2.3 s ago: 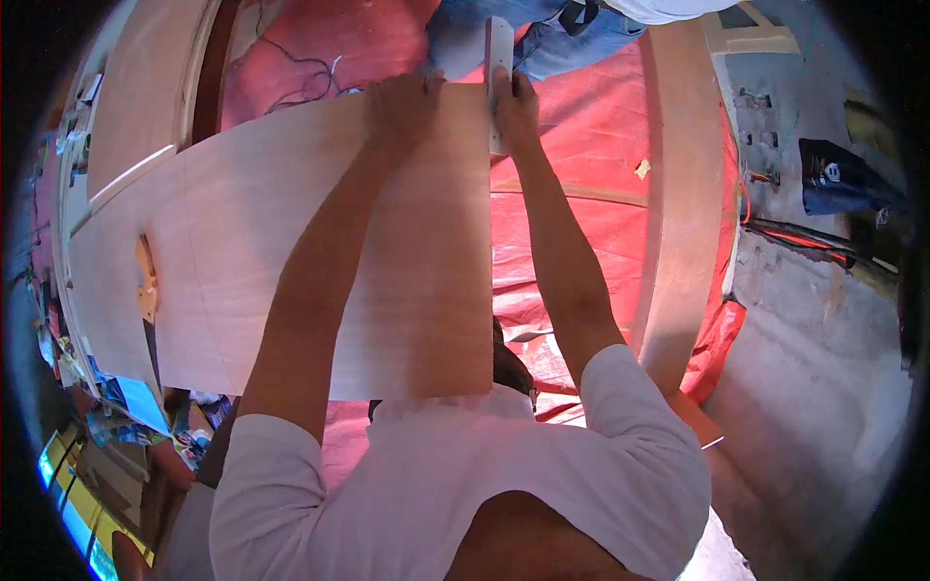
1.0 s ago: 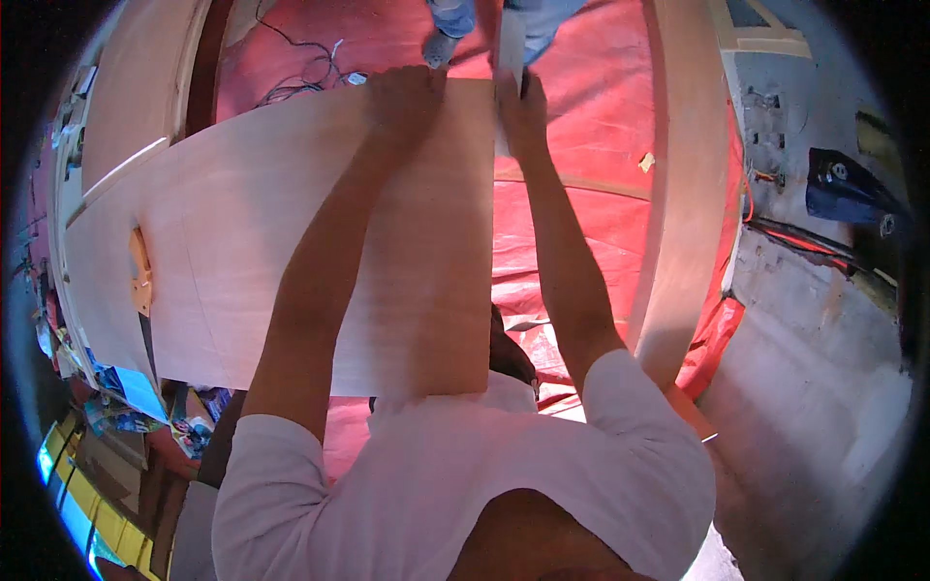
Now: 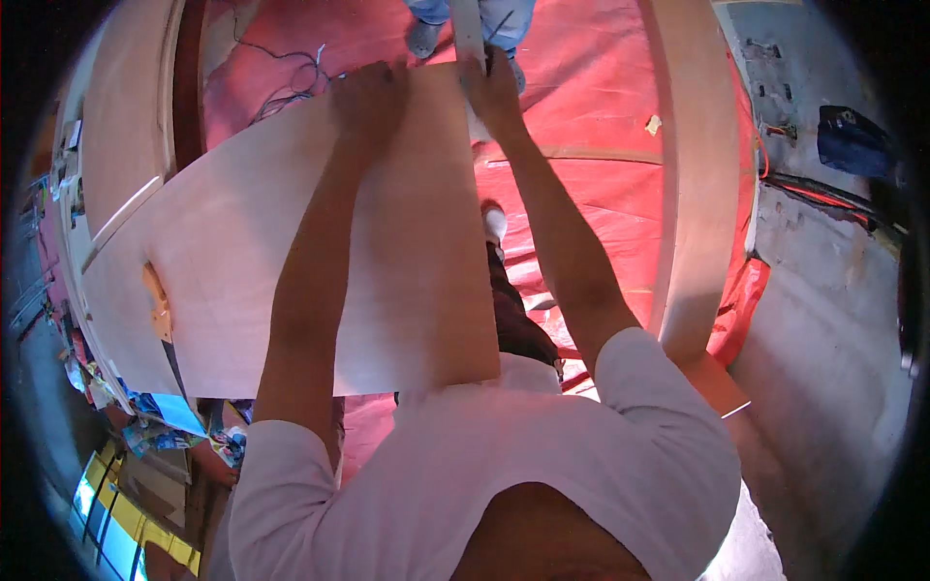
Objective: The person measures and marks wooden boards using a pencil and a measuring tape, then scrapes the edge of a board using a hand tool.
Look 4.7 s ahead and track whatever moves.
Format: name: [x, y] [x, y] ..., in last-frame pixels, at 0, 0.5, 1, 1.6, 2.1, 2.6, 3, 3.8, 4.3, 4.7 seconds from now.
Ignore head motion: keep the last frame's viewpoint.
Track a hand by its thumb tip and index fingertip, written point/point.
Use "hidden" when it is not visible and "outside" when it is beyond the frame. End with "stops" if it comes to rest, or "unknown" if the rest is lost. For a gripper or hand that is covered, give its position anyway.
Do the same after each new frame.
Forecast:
wooden hand plane: [471, 61] [474, 84] [474, 113] [472, 166] [462, 53] [474, 67] [466, 61] [479, 117] [494, 282] [496, 293]
left hand: [403, 72]/[383, 77] [401, 71]/[377, 78] [382, 72]/[371, 61] [367, 63]/[355, 57] [378, 60]/[364, 60] [383, 76]/[375, 70] [385, 77]/[377, 72] [379, 79]/[376, 59] [373, 65]/[358, 66] [369, 64]/[364, 47]
right hand: [465, 63]/[478, 52] [470, 82]/[481, 70] [466, 128]/[480, 110] [466, 179]/[483, 155] [453, 68]/[470, 70] [461, 77]/[473, 79] [455, 60]/[468, 67] [469, 123]/[480, 127] [483, 288]/[497, 264] [492, 303]/[502, 282]

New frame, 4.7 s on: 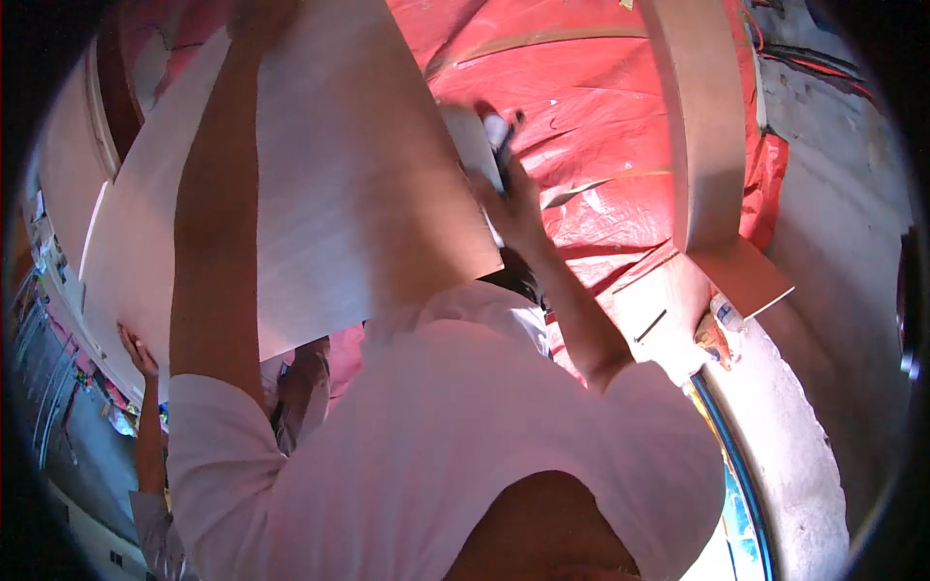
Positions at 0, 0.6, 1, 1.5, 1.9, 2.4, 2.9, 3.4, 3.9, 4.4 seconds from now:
wooden hand plane: [480, 160] [479, 187] [475, 172] [496, 210] [507, 235] [500, 220] [538, 274] [558, 265] [541, 245] [483, 190]
left hand: outside outside outside outside outside outside outside [516, 318]/[517, 307] [462, 173]/[466, 145] [389, 133]/[403, 96]
right hand: [477, 171]/[484, 145] [473, 208]/[485, 180] [476, 197]/[484, 178] [485, 219]/[494, 202] [501, 243]/[507, 227] [493, 237]/[502, 220] [531, 285]/[537, 273] [553, 277]/[563, 273] [534, 253]/[541, 244] [480, 202]/[482, 194]

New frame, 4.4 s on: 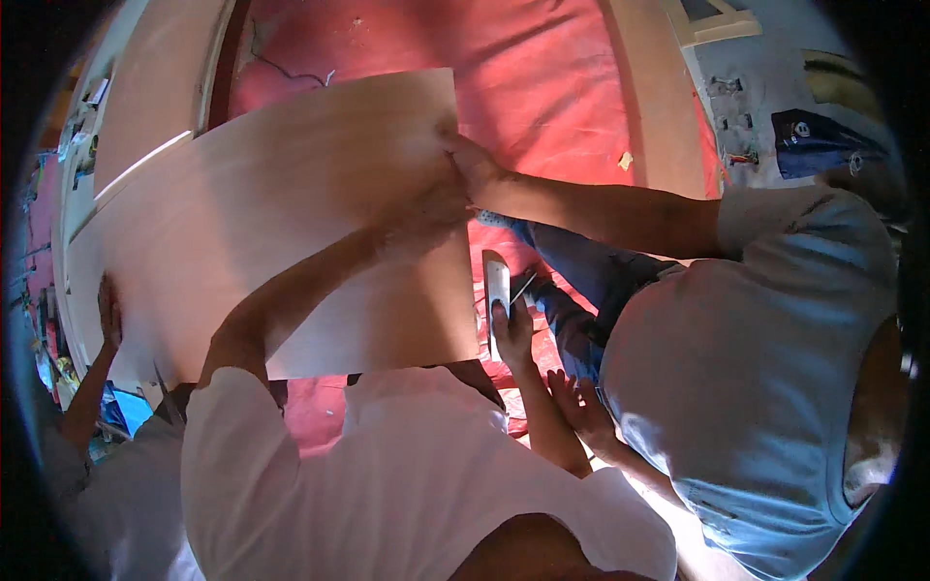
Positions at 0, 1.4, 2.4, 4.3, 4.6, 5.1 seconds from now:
wooden hand plane: [498, 298] [437, 90] [476, 367] [495, 391] [522, 432] [484, 434]
left hand: [445, 233]/[466, 209] [366, 84]/[348, 79] [366, 69]/[357, 51] [406, 106]/[406, 89] [463, 347]/[470, 332] [473, 428]/[486, 407]
right hand: [495, 306]/[497, 301] [423, 87]/[429, 104] [464, 376]/[471, 359] [482, 388]/[488, 376] [518, 399]/[520, 394] [494, 411]/[488, 399]

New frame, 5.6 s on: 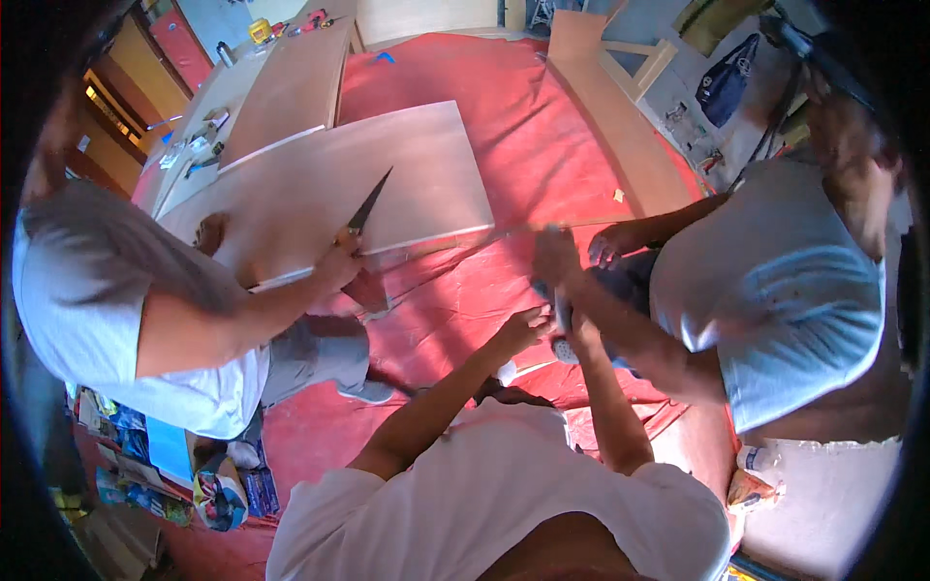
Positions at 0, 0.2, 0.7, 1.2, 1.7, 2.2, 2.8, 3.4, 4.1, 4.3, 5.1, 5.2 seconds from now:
wooden hand plane: [559, 290] [622, 53] stops
left hand: [553, 324]/[556, 315] [519, 377]/[524, 365] [397, 491]/[392, 494] [449, 487]/[443, 488] [475, 502]/[468, 504] [538, 480]/[532, 485] [608, 455]/[605, 462] [661, 340]/[661, 347] [621, 299]/[620, 304] [604, 268]/[602, 273] [643, 238]/[641, 244] [638, 238]/[635, 244]
right hand: [568, 306]/[568, 296] [602, 300]/[598, 299] [588, 426]/[592, 423] [696, 561]/[692, 546] [768, 491]/[769, 478] [716, 433]/[714, 429] [734, 293]/[733, 291] [709, 203]/[707, 202] [669, 172]/[668, 172] [680, 178]/[680, 181] [582, 96]/[582, 98] [584, 101]/[584, 103]

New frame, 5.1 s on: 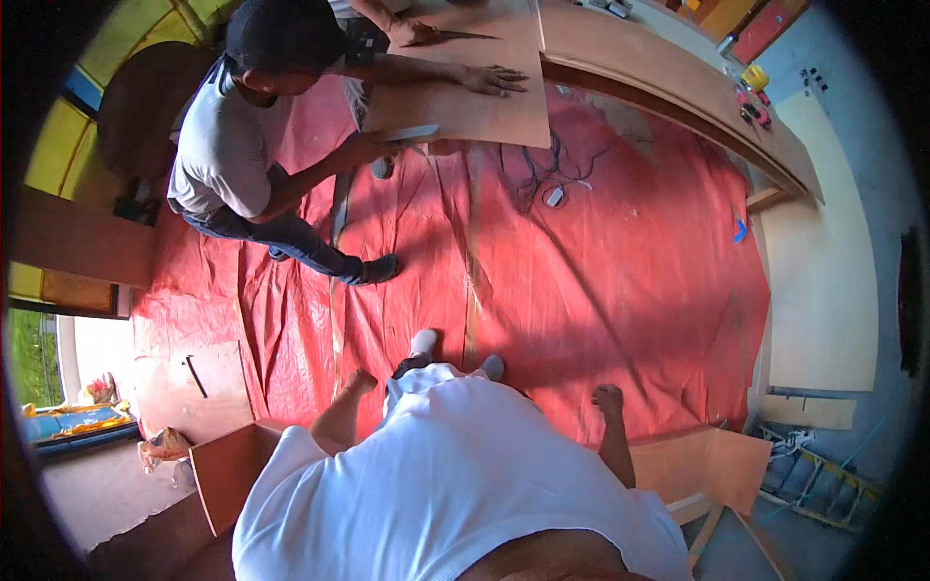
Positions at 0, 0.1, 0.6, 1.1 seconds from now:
left hand: [372, 383]/[369, 381] [374, 377]/[373, 374] [372, 355]/[372, 351] [374, 341]/[375, 339]
right hand: [593, 392]/[592, 392] [584, 391]/[582, 392] [552, 402]/[551, 398] [541, 417]/[540, 412]

